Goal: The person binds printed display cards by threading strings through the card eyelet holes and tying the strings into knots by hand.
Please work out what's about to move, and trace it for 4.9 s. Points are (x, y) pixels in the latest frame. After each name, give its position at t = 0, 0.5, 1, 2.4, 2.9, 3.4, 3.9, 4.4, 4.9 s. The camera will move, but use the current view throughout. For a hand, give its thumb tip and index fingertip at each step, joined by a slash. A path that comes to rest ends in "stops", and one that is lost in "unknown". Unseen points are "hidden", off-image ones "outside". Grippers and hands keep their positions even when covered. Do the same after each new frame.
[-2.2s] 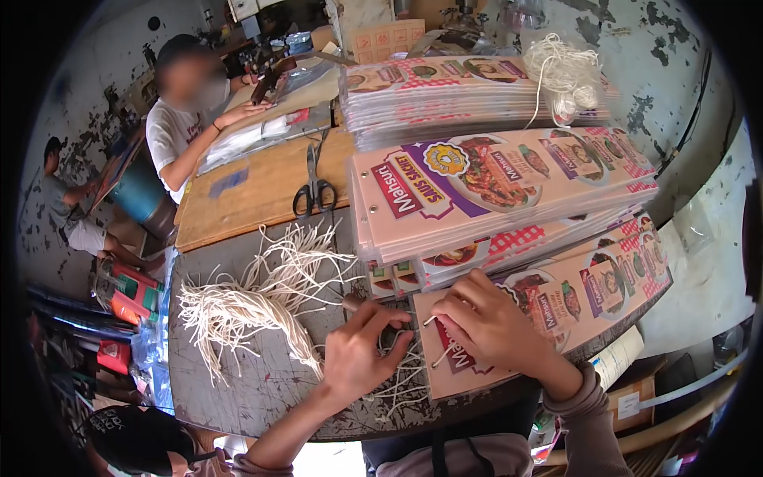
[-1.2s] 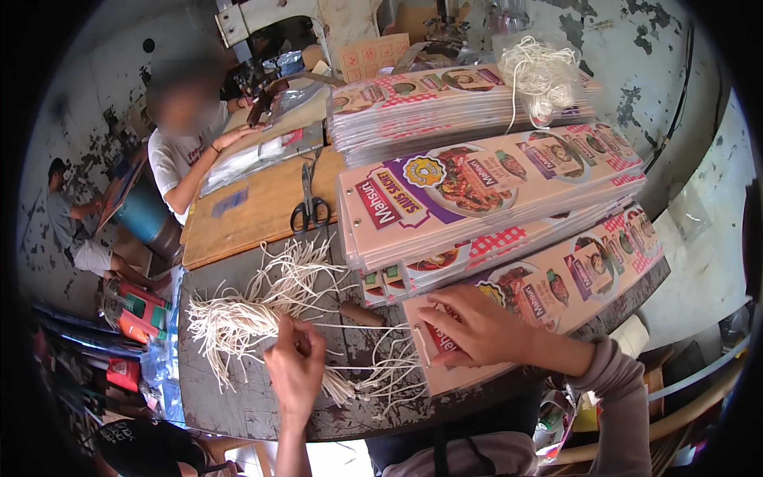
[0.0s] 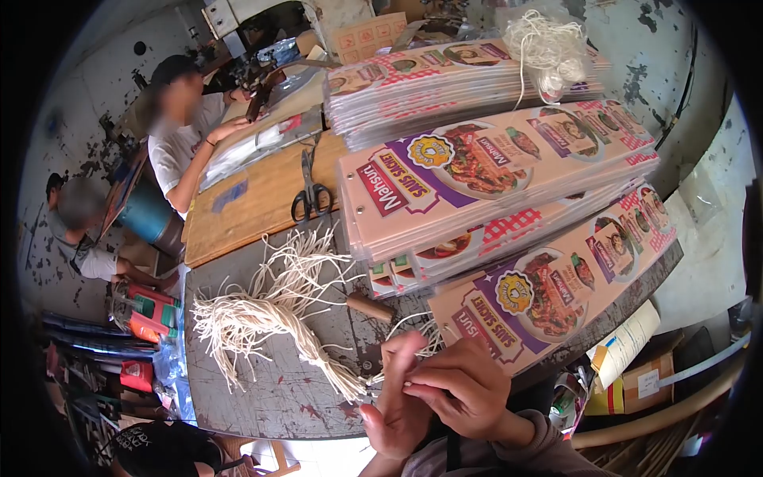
white string: (408, 379) (446, 355) (437, 350) (418, 340) (409, 345) (416, 339) (390, 337) (396, 352) (414, 343)
left hand: (348, 407)/(412, 338) (454, 370)/(457, 333) (458, 348)/(461, 310) (414, 356)/(419, 342) (399, 348)/(394, 319) (408, 342)/(406, 335) (362, 345)/(353, 339) (375, 374)/(375, 365) unknown
right hand: (409, 390)/(412, 375) (398, 397)/(395, 390) (383, 404)/(379, 398) (424, 346)/(426, 334) (414, 356)/(418, 338) (426, 344)/(418, 333) (420, 335)/(409, 323) (419, 344)/(411, 333) (534, 356)/(537, 347)

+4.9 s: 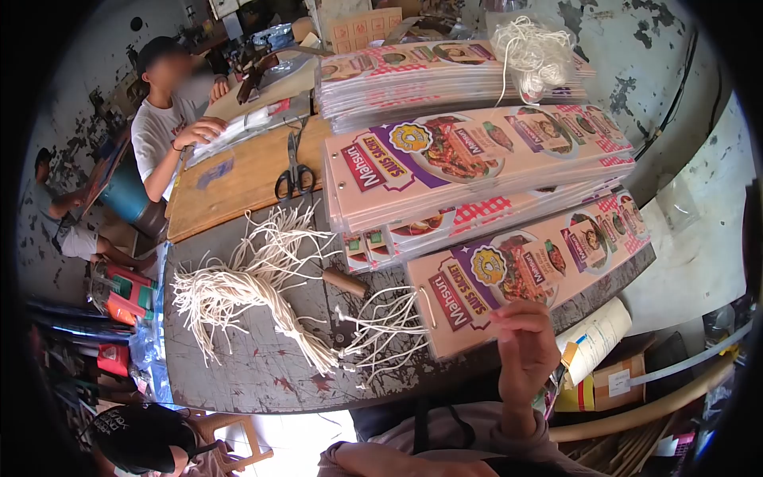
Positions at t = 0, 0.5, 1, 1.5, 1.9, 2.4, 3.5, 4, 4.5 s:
pink printed display card: (479, 147) (479, 147) (479, 147) (479, 147) (479, 147) (479, 147) (476, 143) (485, 128) (540, 292)
white string: hidden hidden hidden (323, 367) (418, 382) hidden hidden hidden hidden
left hand: outside outside (280, 341)/(299, 324) (279, 338)/(288, 308) (283, 339)/(291, 306) (271, 274)/(278, 238) (361, 197)/(367, 173) (365, 169)/(366, 148) (454, 401)/(470, 406)
right hand: (500, 330)/(503, 320) (485, 335)/(487, 326) (327, 386)/(332, 375) (334, 387)/(339, 380) (526, 414)/(531, 404) (661, 318)/(655, 325) (607, 300)/(598, 301) (582, 299)/(570, 301) (613, 283)/(593, 272)

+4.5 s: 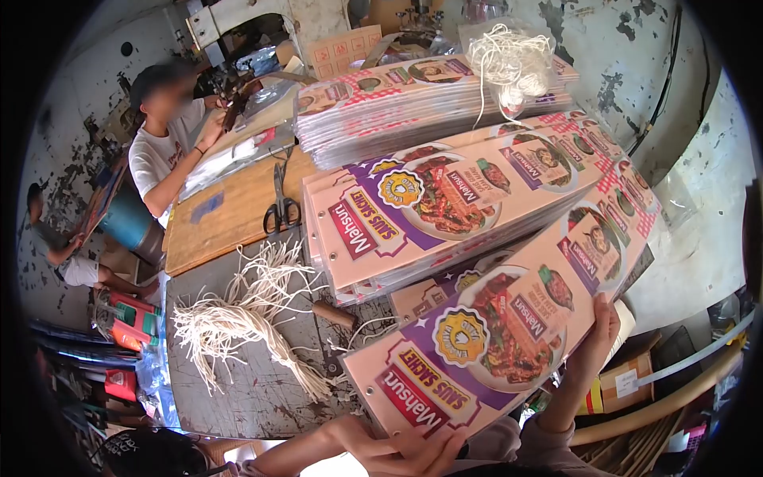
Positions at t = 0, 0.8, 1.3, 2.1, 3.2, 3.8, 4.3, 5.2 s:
pink printed display card: (531, 310) (518, 290) (509, 286) (496, 284) (493, 280) (495, 273) (495, 281) (477, 289)
white string: hidden hidden (434, 357) (405, 361) hidden hidden (438, 358) (433, 397)
left hand: (437, 428)/(452, 432) (398, 387)/(401, 366) (394, 373)/(399, 356) (405, 381)/(406, 364) (395, 373)/(404, 374) (398, 379)/(401, 375) (352, 374)/(350, 377) (343, 371)/(339, 372)
right hand: (604, 300)/(582, 289) (596, 294)/(589, 309) (448, 355)/(445, 342) (427, 373)/(407, 351) (413, 380)/(408, 363) (407, 379)/(416, 367) (498, 360)/(496, 351) (481, 342)/(475, 336)

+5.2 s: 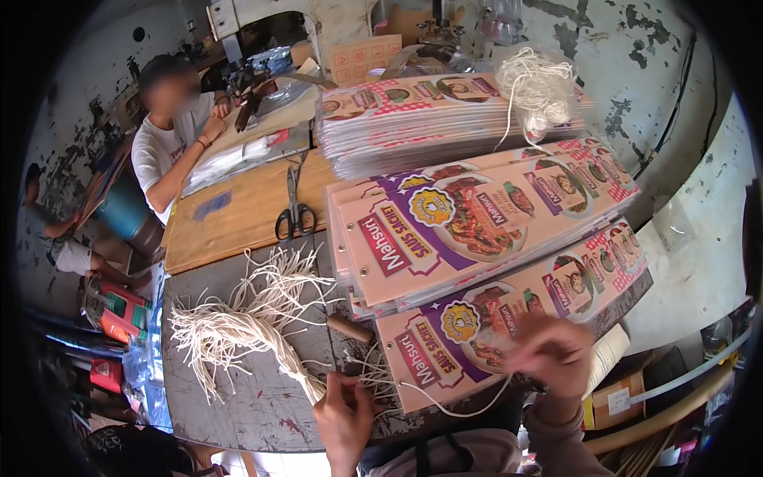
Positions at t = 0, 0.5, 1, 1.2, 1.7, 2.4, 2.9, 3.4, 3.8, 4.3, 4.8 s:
pink printed display card: (516, 312) (519, 314) (538, 311) (537, 305) (531, 296) (529, 298) (531, 300) stops
white string: (459, 414) (393, 393) (333, 387) (366, 373) (400, 340) (395, 337) (387, 343) (382, 337) (372, 339) (346, 338) (387, 369)
left hand: (358, 386)/(354, 387) (350, 391)/(345, 393) (271, 396)/(270, 396) (278, 357)/(284, 354) (406, 348)/(402, 342) (404, 346)/(415, 339) (409, 347)/(412, 348) (389, 340)/(399, 340) (381, 339)/(392, 340) (290, 329)/(295, 336) (378, 371)/(379, 373)
right hand: (518, 362)/(513, 356) (410, 406)/(380, 382) (431, 381)/(407, 371) (434, 356)/(418, 348) (436, 334)/(435, 324) (446, 340)/(434, 333) (442, 351)/(429, 334) (434, 356)/(421, 344) (409, 394)/(389, 346) (413, 387)/(402, 341) (408, 393)/(394, 358)

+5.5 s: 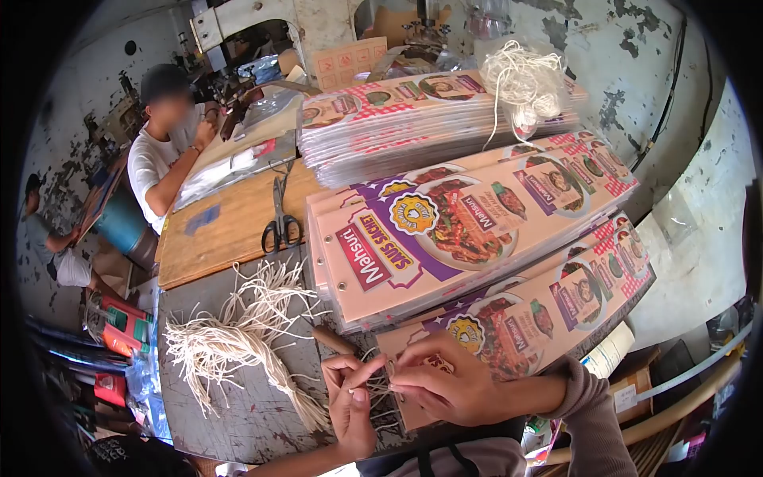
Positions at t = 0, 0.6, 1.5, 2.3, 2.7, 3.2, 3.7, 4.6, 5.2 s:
white string: (381, 388) (390, 409) (384, 405) (394, 406) (393, 401) (390, 378) (382, 382) (389, 384) (386, 387)
left hand: (356, 391)/(381, 362) (421, 430)/(404, 372) (376, 412)/(400, 369) (383, 411)/(404, 407) (388, 397)/(385, 401) (376, 398)/(396, 383) (369, 387)/(375, 382) (386, 393)/(373, 386) (389, 394)/(382, 377)
right hand: (400, 387)/(391, 373) (397, 416)/(390, 396) (403, 414)/(397, 404) (402, 404)/(402, 391) (402, 408)/(403, 402) (401, 379)/(399, 366) (393, 397)/(385, 375) (401, 395)/(391, 380) (397, 385)/(391, 368)

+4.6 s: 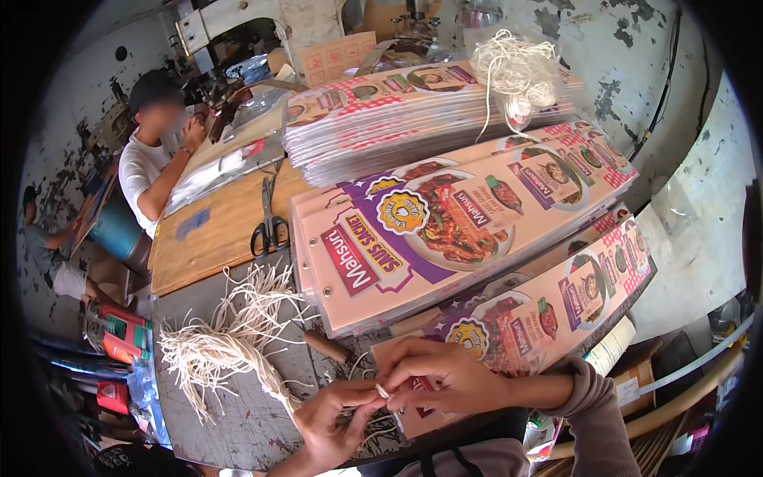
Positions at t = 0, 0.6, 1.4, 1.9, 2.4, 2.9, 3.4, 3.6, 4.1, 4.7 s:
pink printed display card: (529, 330) (526, 332) (543, 344) (536, 313) (537, 307) (538, 308) (538, 314) stops
white string: (383, 391) (380, 394) (367, 389) hidden hidden hidden hidden hidden hidden hidden
left hand: (380, 401)/(366, 394) (384, 401)/(375, 385) (321, 382)/(298, 367) (396, 404)/(388, 365) (384, 395)/(410, 364) (410, 389)/(407, 361) (415, 386)/(403, 367) (412, 387)/(406, 362) (367, 368)/(372, 360) (356, 375)/(362, 367)
right hand: (395, 403)/(384, 388) (391, 393)/(384, 374) (453, 462)/(427, 421) (475, 406)/(481, 347) (486, 399)/(484, 344) (404, 384)/(399, 354) (406, 377)/(403, 356) (409, 375)/(408, 352) outside (457, 289)/(439, 236)

